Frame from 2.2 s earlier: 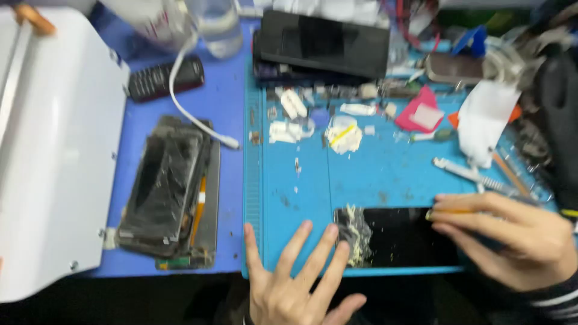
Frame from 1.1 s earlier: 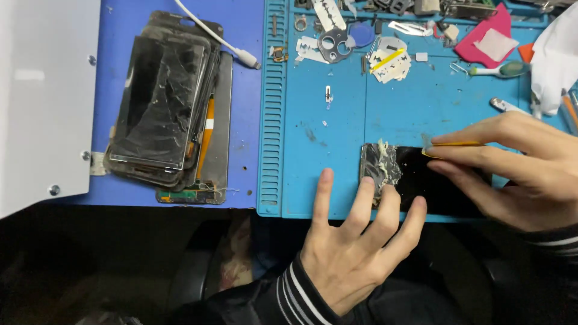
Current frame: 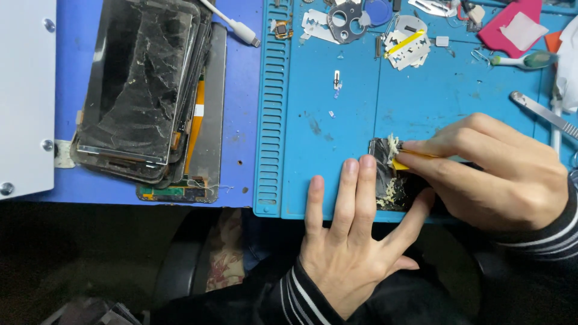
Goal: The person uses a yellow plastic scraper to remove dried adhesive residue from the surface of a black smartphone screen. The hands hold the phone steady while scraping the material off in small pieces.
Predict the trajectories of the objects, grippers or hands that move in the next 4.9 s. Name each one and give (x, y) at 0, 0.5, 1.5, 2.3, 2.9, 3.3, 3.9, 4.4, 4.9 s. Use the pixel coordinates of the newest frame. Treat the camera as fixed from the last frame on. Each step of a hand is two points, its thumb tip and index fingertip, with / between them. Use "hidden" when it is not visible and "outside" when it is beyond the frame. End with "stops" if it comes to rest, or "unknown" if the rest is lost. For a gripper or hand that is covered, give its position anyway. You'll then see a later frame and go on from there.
yellow plastic scraper: (412, 159) (424, 157) (405, 150) (412, 148) (412, 145) (430, 147) (422, 140) (422, 136) (432, 142)
left hand: (419, 269)/(431, 193) (419, 265)/(430, 192) (425, 263)/(430, 195) (430, 257)/(428, 191) (428, 255)/(430, 193) (416, 264)/(432, 193) (418, 258)/(431, 193) (421, 264)/(430, 192) (436, 229)/(426, 188)
right hand: (419, 171)/(398, 154) (429, 169)/(404, 153) (419, 161)/(393, 145) (407, 158)/(394, 144) (408, 153)/(396, 141) (424, 155)/(413, 145) (412, 147)/(405, 137) (415, 142)/(405, 132) (426, 150)/(413, 140)

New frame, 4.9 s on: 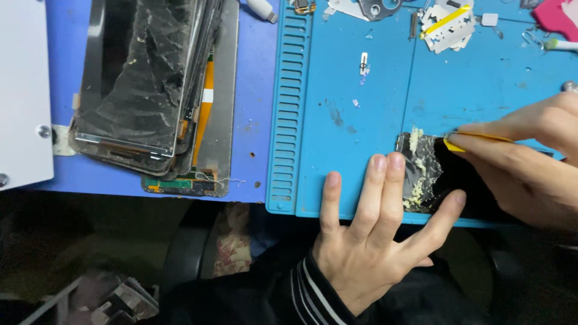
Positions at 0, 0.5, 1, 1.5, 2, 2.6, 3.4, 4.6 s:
yellow plastic scraper: (469, 140) (465, 147) (463, 142) (454, 139) (475, 136) (442, 148) (446, 149) (438, 143)
left hand: (463, 235)/(459, 193) (464, 248)/(459, 194) (450, 259)/(460, 195) (439, 267)/(461, 195) (431, 269)/(461, 195) (436, 271)/(460, 197) (432, 267)/(461, 197) (428, 272)/(462, 199)
right hand: (461, 149)/(446, 137) (460, 161)/(444, 141) (456, 151)/(440, 137) (448, 143)/(433, 133) (461, 146)/(454, 138) (439, 157)/(427, 142) (445, 154)/(429, 144) (431, 153)/(420, 139)

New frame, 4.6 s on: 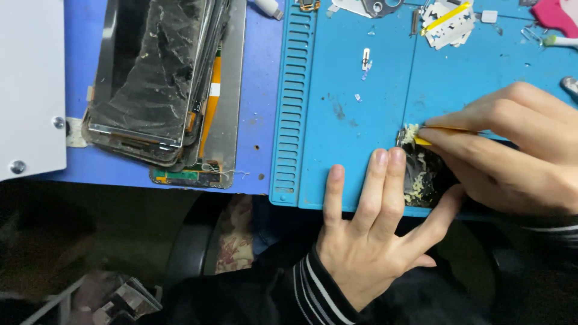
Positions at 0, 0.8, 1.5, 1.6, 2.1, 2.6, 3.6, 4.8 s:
yellow plastic scraper: (437, 135) (449, 136) (446, 138) (459, 142) (448, 139) (436, 136) (456, 142) (458, 143)
right hand: (431, 144)/(420, 130) (444, 141)/(429, 132) (440, 152)/(425, 132) (455, 150)/(438, 138) (438, 154)/(423, 135) (425, 151)/(415, 132) (447, 157)/(436, 137) (444, 150)/(434, 137)

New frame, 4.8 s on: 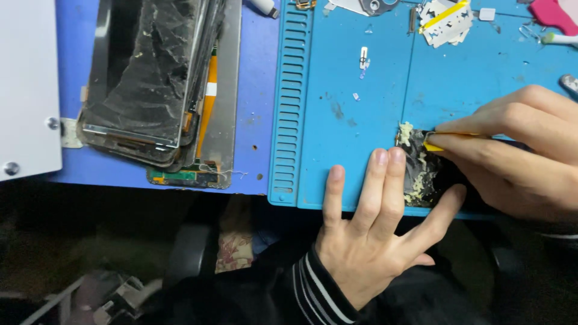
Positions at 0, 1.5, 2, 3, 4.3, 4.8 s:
yellow plastic scraper: (446, 140) (515, 189) (543, 163) (561, 94) stops
left hand: (430, 263)/(460, 189) (467, 157)/(455, 159) (475, 160)/(477, 164) outside (444, 132)/(473, 83) (457, 128)/(486, 83)
right hand: (438, 148)/(428, 136) (573, 223)/outside (558, 229)/outside (507, 223)/(486, 177) unknown

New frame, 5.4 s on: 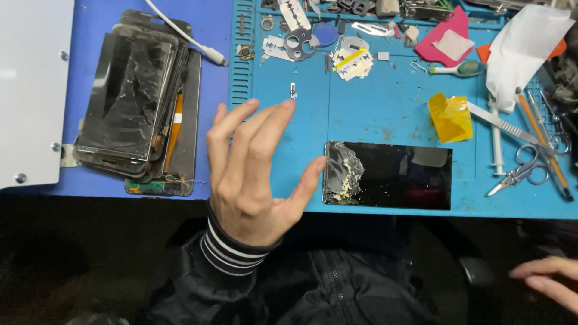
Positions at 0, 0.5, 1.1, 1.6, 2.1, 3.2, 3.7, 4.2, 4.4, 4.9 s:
yellow plastic scraper: (450, 118) (435, 153) (325, 259) (316, 267) (319, 276) (288, 265) (301, 269) (304, 272) (295, 274) (309, 259)
left hand: (317, 152)/(286, 112) (300, 199)/(287, 171) (335, 261)/(337, 240) (324, 271)/(326, 266) (331, 288)/(323, 294) (316, 274)/(314, 288) (316, 298)/(329, 292) (322, 291)/(327, 287) (314, 292)/(324, 286) (332, 296)/(333, 281)
right hand: (531, 276)/(516, 269) (425, 164)/(444, 161) (346, 263)/(341, 251) (347, 260)/(339, 251) (338, 263)/(353, 258) (330, 291)/(322, 278) (338, 301)/(321, 279) (338, 294)/(347, 287) (333, 297)/(338, 293) (353, 272)/(354, 273)

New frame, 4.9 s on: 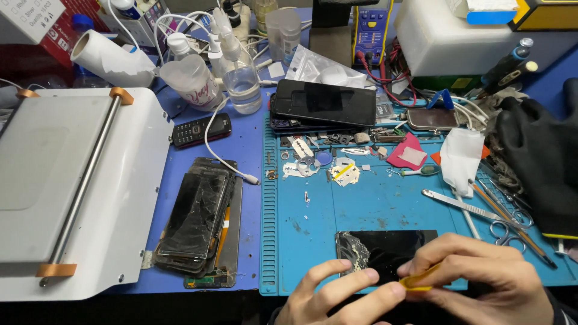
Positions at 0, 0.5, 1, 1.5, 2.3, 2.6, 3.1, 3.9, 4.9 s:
yellow plastic scraper: (421, 280) (412, 228) (375, 241) (369, 249) (370, 261) (367, 261) (352, 261) (355, 259) (366, 257)
left hand: (403, 317)/(406, 302) (379, 313)/(389, 314) (375, 309)/(387, 279) (382, 311)/(396, 291) (390, 321)/(399, 289) (394, 319)/(402, 291) stops
right hand: (415, 292)/(415, 292) (415, 238)/(409, 230) (379, 251)/(370, 239) (369, 254)/(369, 250) (373, 268)/(364, 261) (369, 270)/(360, 263) (362, 282)/(355, 262) (361, 277)/(354, 260) (367, 264)/(359, 256)

